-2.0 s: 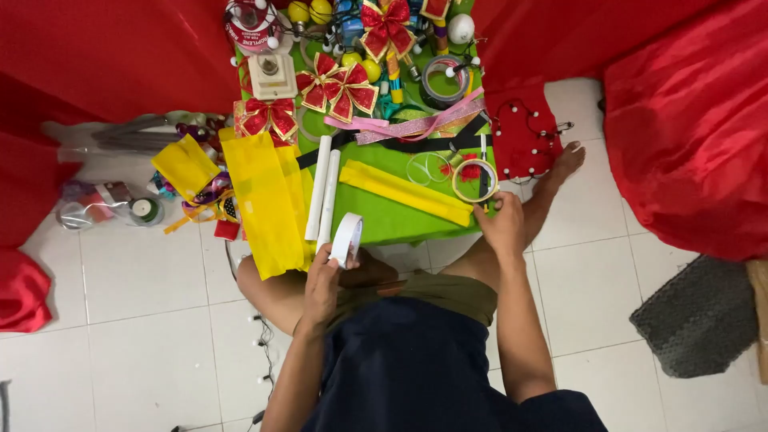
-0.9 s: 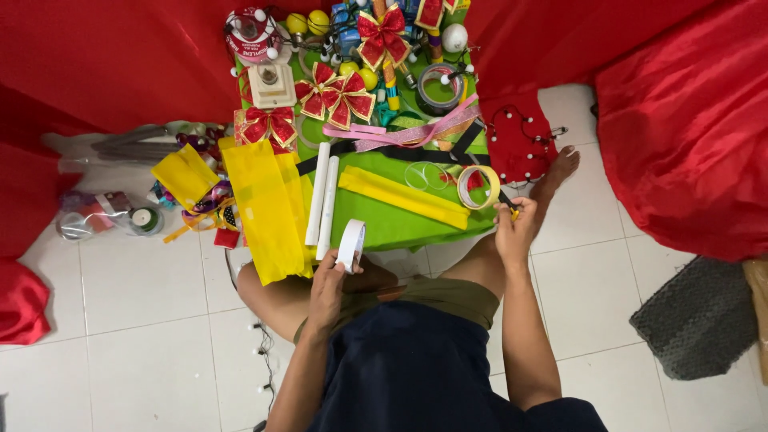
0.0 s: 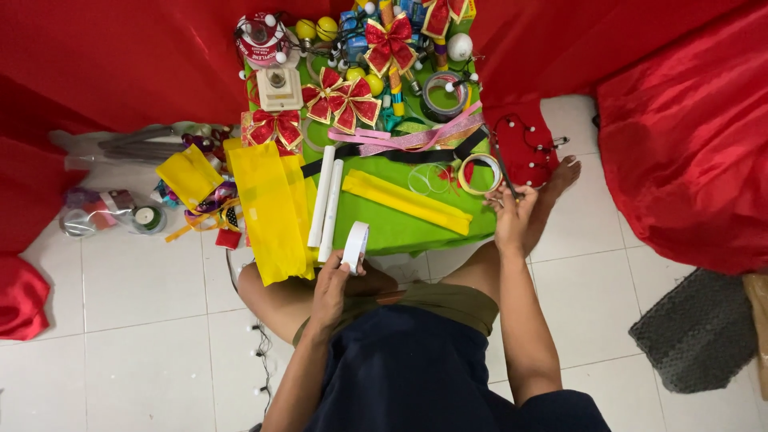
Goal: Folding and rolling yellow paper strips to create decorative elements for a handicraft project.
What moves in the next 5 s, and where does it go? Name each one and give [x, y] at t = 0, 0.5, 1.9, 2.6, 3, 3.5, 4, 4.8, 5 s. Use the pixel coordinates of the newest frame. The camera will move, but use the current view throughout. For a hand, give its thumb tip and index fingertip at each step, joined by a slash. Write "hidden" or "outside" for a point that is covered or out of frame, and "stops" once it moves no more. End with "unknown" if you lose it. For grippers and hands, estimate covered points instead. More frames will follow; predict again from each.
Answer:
white tape roll: [355, 247] [359, 243] [347, 251] [351, 250] [349, 248] [354, 248] [350, 245] [345, 244] [329, 244]
black and yellow utility knife: [506, 179] [484, 227] [404, 279] [396, 277] [395, 275] [397, 275] [399, 274] [427, 262] [464, 236]
left hand: [345, 262]/[360, 256] [359, 267]/[367, 257] [355, 276]/[360, 261] [359, 275]/[365, 261] [357, 271]/[363, 257] [361, 271]/[367, 257] [359, 270]/[365, 255] [353, 269]/[358, 253] [342, 267]/[343, 245]
right hand: [508, 190]/[517, 188] [473, 254]/[473, 232] [414, 282]/[420, 280] [410, 279]/[413, 277] [409, 279]/[415, 276] [409, 279]/[415, 277] [414, 277]/[418, 274] [429, 270]/[433, 272] [468, 249]/[472, 251]

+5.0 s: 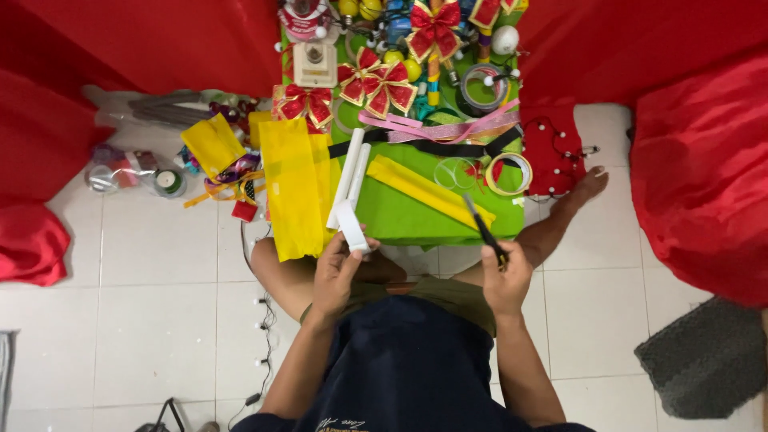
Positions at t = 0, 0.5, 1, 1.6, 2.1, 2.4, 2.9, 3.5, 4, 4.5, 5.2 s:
white tape roll: [350, 226] [378, 211] [333, 167] [336, 150] stops
black and yellow utility knife: [486, 233] [520, 210] [508, 182] [503, 182] stops
small white piece of tape: [359, 247] [388, 234] [363, 191] [366, 176] [368, 202] [373, 235] [404, 254] [457, 234] [450, 230] [427, 250] [426, 251]
left hand: [360, 250]/[363, 228] [386, 237]/[377, 215] [362, 196]/[346, 173] [364, 178]/[350, 156] [365, 205]/[356, 178] [374, 242]/[374, 225] [405, 259]/[399, 235] [409, 213]/[421, 204] [420, 225]/[426, 212] [425, 261]/[428, 248] [424, 257]/[424, 248]
right hand: [489, 246]/[492, 249] [525, 229]/[511, 231] [508, 195]/[515, 190] [504, 201]/[518, 196] [436, 217]/[437, 203] [417, 240]/[419, 228] [412, 255]/[411, 253] [466, 236]/[464, 231] [455, 231]/[464, 223] [435, 252]/[443, 244] [432, 258]/[434, 248]

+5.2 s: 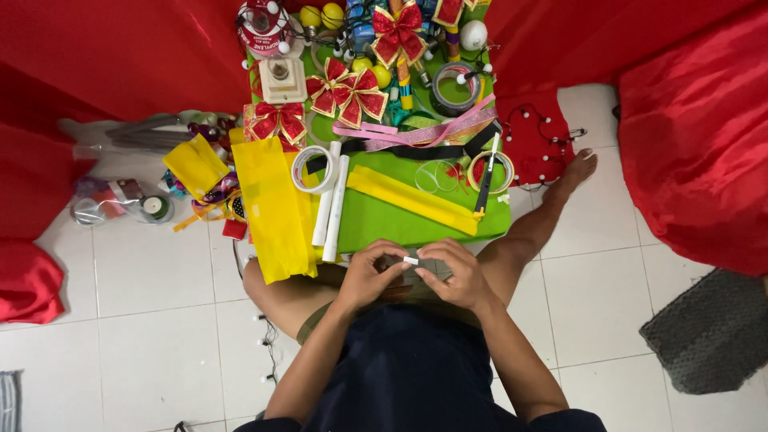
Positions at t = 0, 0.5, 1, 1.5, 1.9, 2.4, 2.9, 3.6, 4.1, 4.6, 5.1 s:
small white piece of tape: [410, 260] [411, 261] [429, 221] [421, 176] [429, 180] [428, 190] [425, 190] stops
left hand: [410, 266]/[408, 256] [410, 265]/[412, 256] [399, 231]/[405, 215] [395, 203]/[407, 197] stops
right hand: [416, 268]/[418, 257] [416, 265]/[415, 262] [435, 230]/[434, 221] [421, 182]/[425, 171] [429, 190]/[432, 179] [430, 200]/[426, 188] [425, 199]/[423, 189] [423, 199]/[423, 188] [425, 194]/[423, 185] [429, 188]/[425, 181] [418, 190]/[426, 186]

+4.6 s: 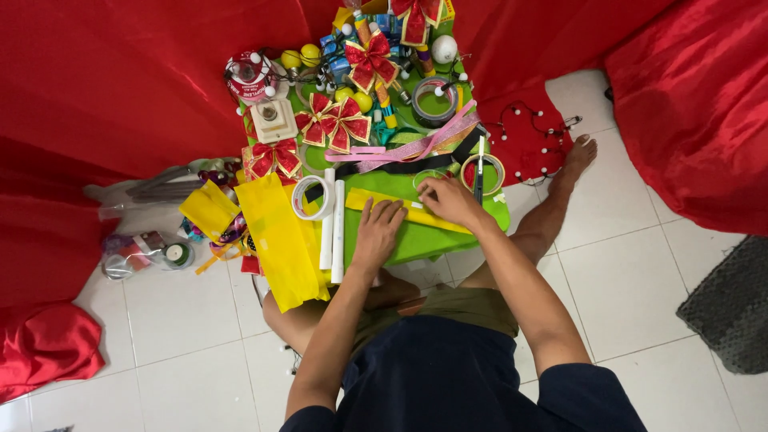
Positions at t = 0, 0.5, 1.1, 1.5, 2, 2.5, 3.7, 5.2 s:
folded yellow paper strip: [407, 210] [407, 210] [407, 210] [407, 210] [407, 210] [407, 210] [382, 218] [385, 230]
small white piece of tape: [416, 205] [416, 205] [416, 205] [416, 205] [416, 205] [416, 205] [391, 228] hidden
left hand: [395, 217]/[405, 212] [393, 218]/[406, 212] [393, 218]/[406, 212] [392, 217]/[405, 211] [394, 217]/[405, 213] [394, 217]/[404, 212] [381, 227]/[382, 217] [386, 227]/[380, 217]
right hand: [424, 200]/[419, 194] [414, 204]/[421, 198] [414, 202]/[430, 189] [413, 206]/[431, 190] [421, 205]/[435, 187] [424, 208]/[438, 189] [400, 257]/[402, 241] [404, 242]/[395, 233]

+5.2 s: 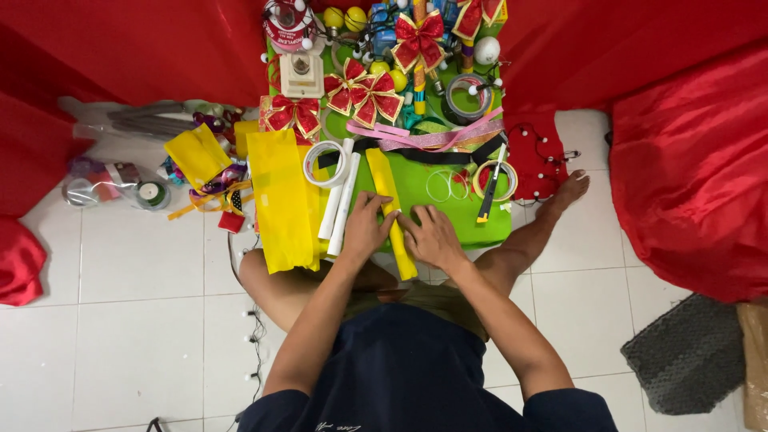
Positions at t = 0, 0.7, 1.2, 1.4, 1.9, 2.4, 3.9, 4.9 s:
folded yellow paper strip: [391, 215] [392, 215] [391, 215] [390, 215] [390, 215] [392, 211] [390, 255] [390, 258]
small white piece of tape: hidden [398, 215] [397, 213] [398, 215] [400, 216] [402, 221] [418, 267] [415, 270]
left hand: [394, 211]/[389, 200] [395, 211]/[388, 201] [394, 211]/[388, 200] [393, 211]/[388, 200] [393, 211]/[388, 200] [395, 217]/[369, 189] [407, 283]/[401, 260] [405, 283]/[399, 262]
right hand: [407, 230]/[399, 219] [409, 228]/[401, 217] [408, 233]/[401, 221] [406, 236]/[399, 223] [407, 228]/[412, 214] [391, 256]/[402, 237] [418, 272]/[415, 266] [418, 275]/[413, 271]

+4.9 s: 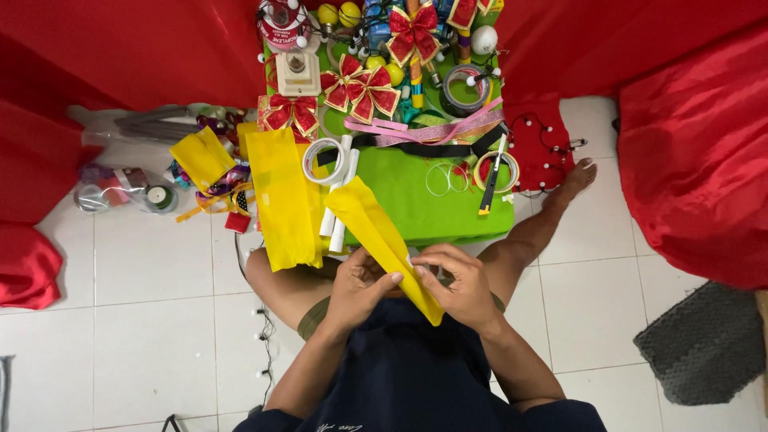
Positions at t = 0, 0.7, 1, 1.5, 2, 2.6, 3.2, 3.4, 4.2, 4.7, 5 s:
folded yellow paper strip: [386, 248] [386, 248] [387, 248] [386, 248] [387, 249] [387, 249] [387, 249] [387, 249] [384, 246] [371, 236] [374, 236]
small white piece of tape: [409, 258] [408, 256] [408, 257] [407, 256] hidden hidden hidden hidden [440, 234] [510, 202] [507, 198]
left hand: [403, 273]/[397, 252] [399, 268]/[393, 251] [399, 269]/[392, 250] [400, 269]/[392, 250] [402, 273]/[392, 251] [403, 273]/[393, 251] [404, 273]/[394, 251] [405, 272]/[395, 251] [402, 271]/[392, 251] [384, 258]/[374, 239] [389, 257]/[381, 238]
right hand: [415, 264]/[409, 260] [413, 273]/[412, 258] [414, 271]/[413, 259] [413, 270]/[411, 260] [410, 274]/[408, 265] [409, 274]/[406, 265] [412, 266]/[408, 263] [413, 263]/[407, 264] [447, 239]/[448, 237] [515, 208]/[515, 206] [507, 207]/[507, 202]

